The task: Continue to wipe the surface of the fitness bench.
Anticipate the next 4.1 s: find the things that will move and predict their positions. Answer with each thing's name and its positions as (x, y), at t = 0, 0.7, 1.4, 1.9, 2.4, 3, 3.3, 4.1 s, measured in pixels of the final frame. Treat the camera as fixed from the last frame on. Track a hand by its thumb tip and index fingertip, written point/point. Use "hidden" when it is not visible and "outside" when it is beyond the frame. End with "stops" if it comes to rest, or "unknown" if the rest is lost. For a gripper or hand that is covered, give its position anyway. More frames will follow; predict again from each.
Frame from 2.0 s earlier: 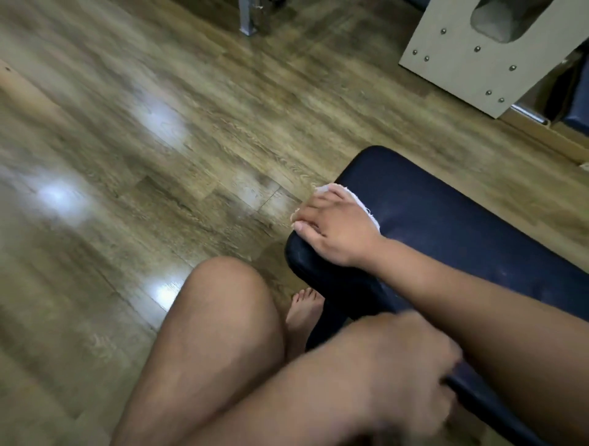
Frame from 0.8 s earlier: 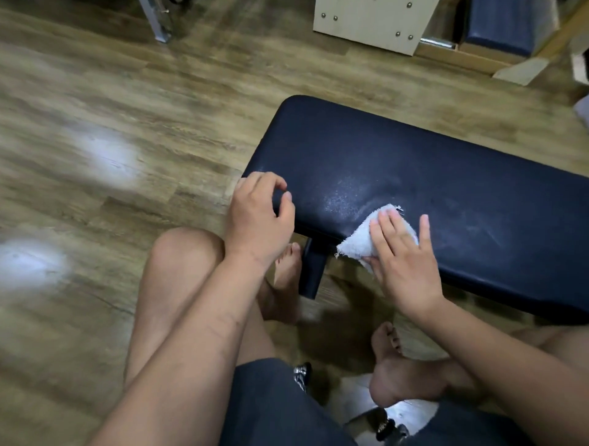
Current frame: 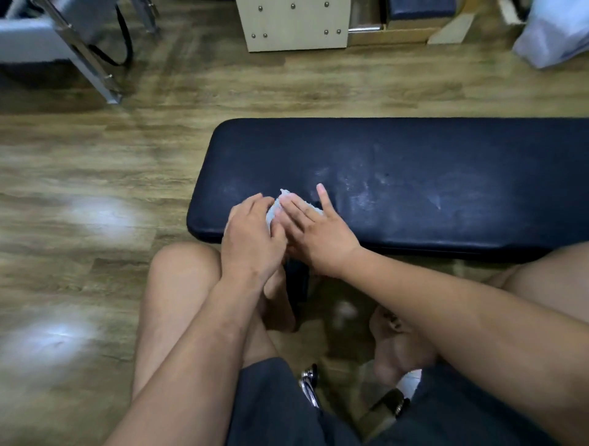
small white towel: (283, 209) (501, 243) (552, 244) outside outside outside outside outside
left hand: (276, 221)/(271, 200) (393, 251)/(393, 196) (464, 285)/(450, 219) (553, 278)/(561, 205) outside outside outside outside/(575, 187)
right hand: (294, 244)/(288, 208) (513, 266)/(517, 222) (554, 258)/(538, 228) outside outside outside outside outside

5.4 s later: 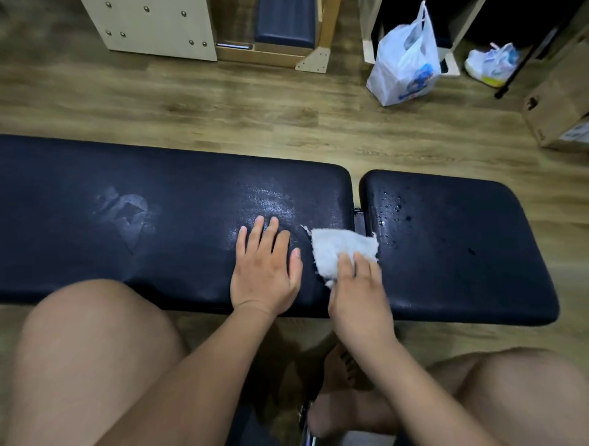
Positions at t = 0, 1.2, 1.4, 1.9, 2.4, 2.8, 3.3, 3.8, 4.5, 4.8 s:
small white towel: (342, 251) (357, 276) (348, 293) (352, 278) (412, 224) (383, 249) (382, 193) (381, 171) (388, 265) (393, 290)
right hand: (336, 296)/(346, 266) (351, 301)/(356, 277) (352, 314)/(356, 290) (357, 294)/(353, 285) (430, 229)/(407, 209) (388, 274)/(380, 255) (370, 219)/(364, 208) (359, 200)/(357, 195) (368, 302)/(368, 291) (393, 331)/(381, 320)

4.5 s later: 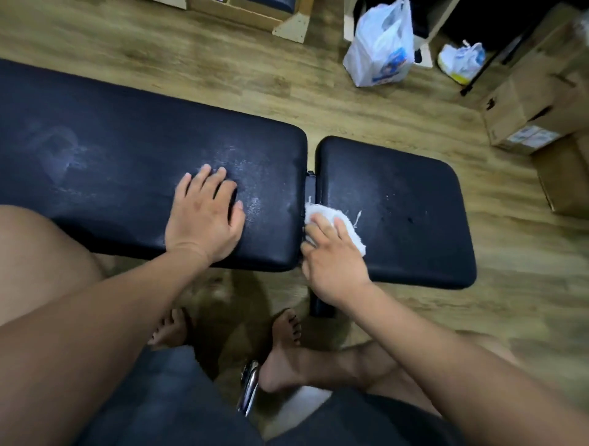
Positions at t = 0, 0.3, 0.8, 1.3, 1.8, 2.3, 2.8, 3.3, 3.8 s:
small white towel: (332, 226) (334, 249) (408, 272) (459, 271) (360, 255) (457, 269) (450, 257) (343, 235) (392, 229)
left hand: (238, 202)/(228, 187) (236, 203)/(228, 188) (254, 210)/(238, 183) (291, 269)/(285, 200) (288, 273)/(286, 202) (290, 274)/(283, 206) (291, 269)/(287, 199) stops
right hand: (309, 259)/(312, 251) (328, 285)/(320, 277) (395, 295)/(383, 259) (448, 297)/(451, 265) (346, 279)/(350, 246) (411, 267)/(430, 259) (431, 263)/(442, 251) (329, 252)/(324, 224) (364, 235)/(366, 215)

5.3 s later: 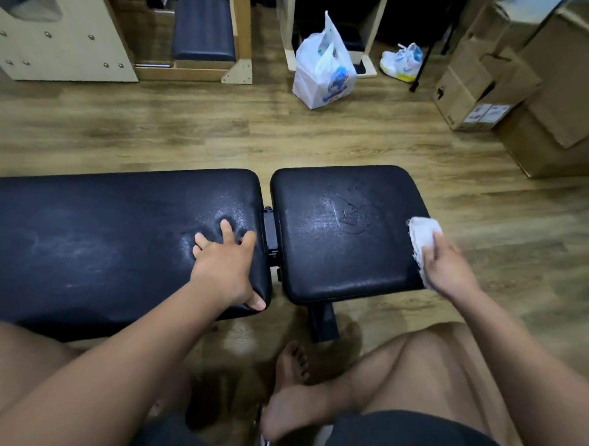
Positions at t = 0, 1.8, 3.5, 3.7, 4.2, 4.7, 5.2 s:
small white towel: (424, 244) (408, 202) (302, 225) (303, 188) (323, 268) (303, 193) (314, 288)
left hand: (264, 309)/(244, 246) (263, 307)/(247, 246) (252, 285)/(245, 193) (242, 302)/(247, 207) (238, 298)/(245, 206) stops
right hand: (427, 252)/(436, 241) (403, 219)/(409, 207) (264, 259)/(267, 220) (277, 200)/(275, 179) (299, 293)/(300, 263) (275, 212)/(279, 186) (328, 286)/(316, 271)

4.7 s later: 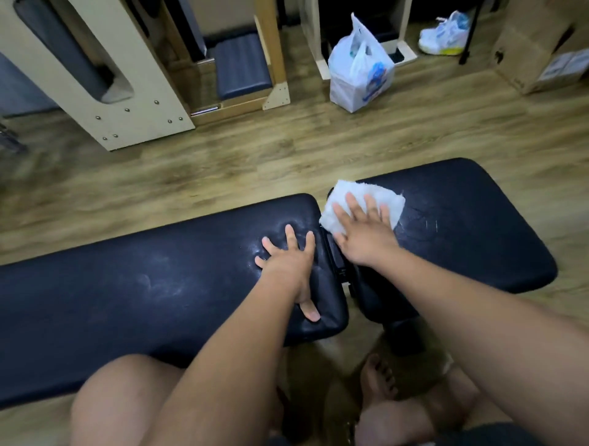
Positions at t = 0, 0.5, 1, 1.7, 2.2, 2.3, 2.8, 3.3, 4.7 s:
small white towel: (362, 207) (394, 308) (409, 266) (350, 196) (348, 192) (345, 190) (343, 191) (326, 192) (391, 257)
right hand: (337, 231)/(337, 204) (408, 304)/(393, 291) (390, 297)/(391, 272) (330, 209)/(336, 210) (326, 196)/(328, 188) (324, 198)/(325, 192) (320, 196)/(329, 201) (328, 193)/(332, 195) (379, 292)/(374, 263)

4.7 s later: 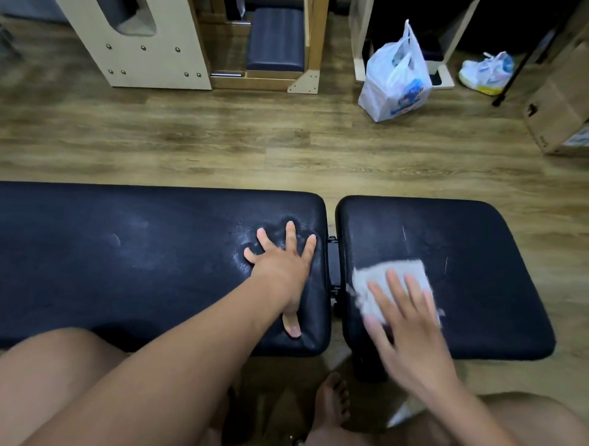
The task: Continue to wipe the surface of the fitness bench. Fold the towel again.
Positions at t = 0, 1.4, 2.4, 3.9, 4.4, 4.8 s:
small white towel: (394, 290) (422, 219) (472, 361) outside (308, 418) (437, 432)
left hand: (296, 333)/(311, 232) (293, 334)/(311, 233) (297, 334)/(317, 231) (294, 333)/(314, 231) (296, 337)/(317, 234) (363, 369)/(350, 334)
right hand: (372, 325)/(372, 290) (392, 218)/(397, 200) (492, 298)/(473, 298) outside/(581, 280) (334, 394)/(324, 382) (417, 405)/(419, 381)

